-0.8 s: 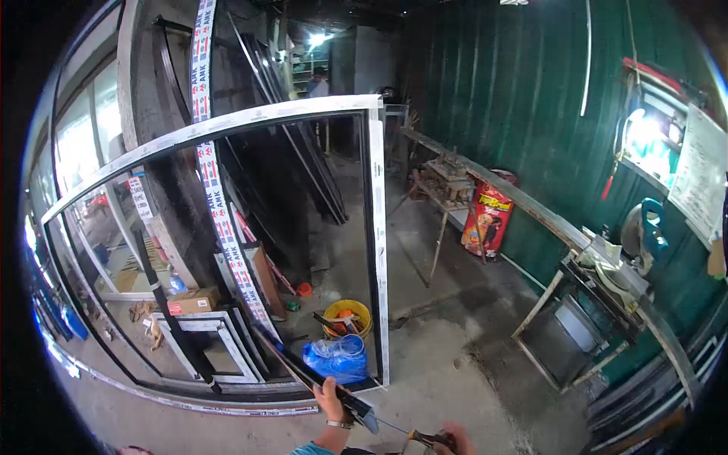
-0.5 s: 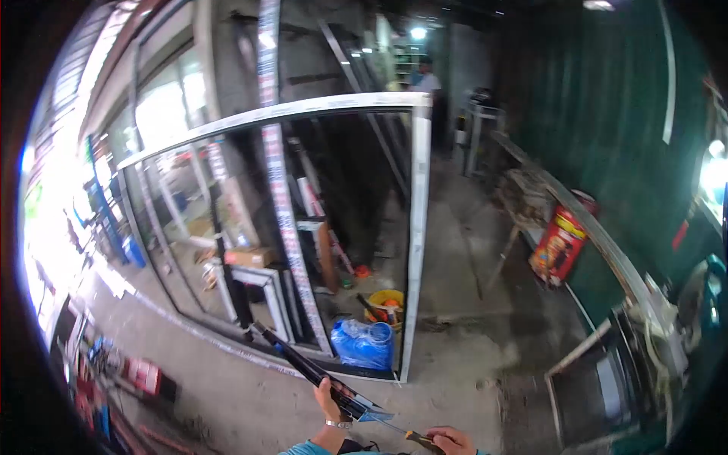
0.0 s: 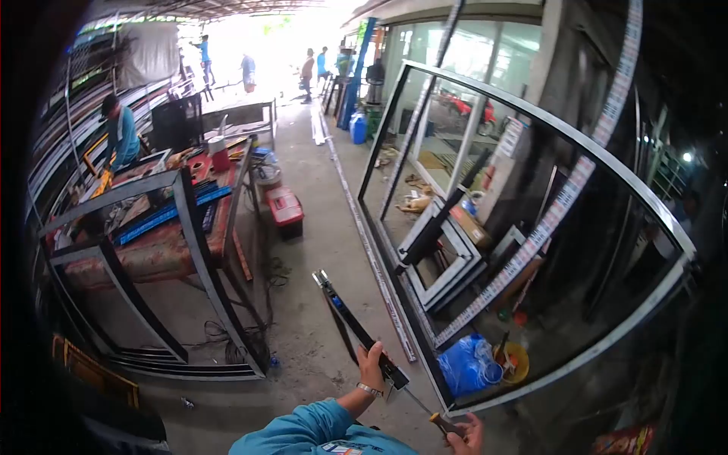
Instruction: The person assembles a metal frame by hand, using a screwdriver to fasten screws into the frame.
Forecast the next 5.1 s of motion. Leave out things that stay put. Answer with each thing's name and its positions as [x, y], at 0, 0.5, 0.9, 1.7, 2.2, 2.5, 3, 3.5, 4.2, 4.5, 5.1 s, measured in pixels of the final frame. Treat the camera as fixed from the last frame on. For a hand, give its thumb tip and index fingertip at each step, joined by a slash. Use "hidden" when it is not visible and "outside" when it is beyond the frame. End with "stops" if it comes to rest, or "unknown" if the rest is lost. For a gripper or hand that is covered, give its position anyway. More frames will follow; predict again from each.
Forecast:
small black metal frame with blue film: [353, 332] [293, 275] [308, 236] [279, 203] [272, 197] [285, 185] [275, 186] [266, 190] [286, 182] [292, 191] [327, 234]
yellow and black screwdriver: [437, 420] [382, 358] [385, 284] [344, 208] [323, 184] [318, 178] [292, 170] [270, 176] [261, 177] [263, 194] [280, 217]
left hand: [378, 343]/[375, 344] [314, 276]/[314, 284] [321, 232]/[322, 238] [288, 196]/[290, 202] [273, 192]/[279, 195] [279, 186]/[279, 187] [271, 188]/[270, 188] [264, 191]/[265, 192] [279, 181]/[280, 185] [280, 187]/[284, 194] [310, 225]/[314, 236]
right hand: [461, 428]/[455, 423] [386, 346]/[382, 343] [397, 263]/[390, 266] [347, 188]/[344, 190] [326, 166]/[323, 167] [317, 152]/[315, 158] [292, 147]/[284, 147] [267, 153]/[261, 153] [259, 149]/[257, 150] [258, 167]/[263, 169] [281, 183]/[283, 190]

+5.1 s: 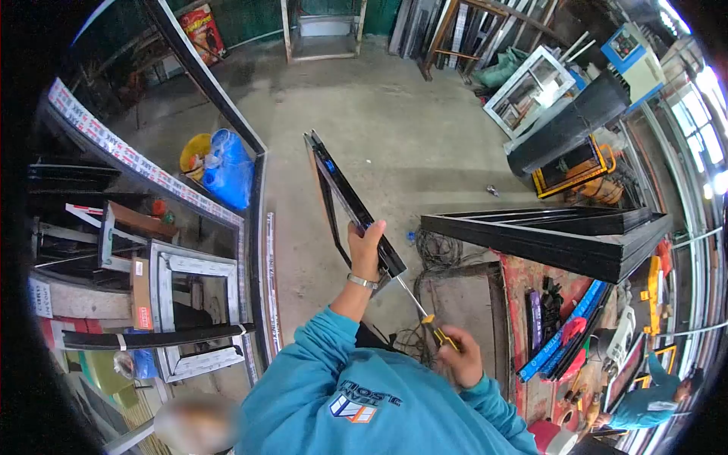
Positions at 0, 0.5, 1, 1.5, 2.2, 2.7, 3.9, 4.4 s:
small black metal frame with blue film: [350, 210] [352, 202] [375, 186] [401, 241] [442, 386] [425, 380] [511, 408] [492, 353]
yellow and black screwdriver: [430, 322] [412, 313] [410, 327] [419, 351] [537, 399] [545, 386] stops
left hand: [380, 223]/[372, 222] [371, 204]/[366, 209] [396, 204]/[390, 203] [393, 207]/[395, 215] [437, 349]/[451, 361] [395, 265]/[395, 267] [503, 392]/[513, 375] [483, 316]/[497, 306]
right hand: [452, 341]/[442, 330] [436, 334]/[431, 317] [433, 331]/[426, 323] [460, 375]/[452, 360] [544, 423]/[544, 421] [452, 443]/[433, 422] [473, 383]/[492, 379] [498, 376]/[492, 375]

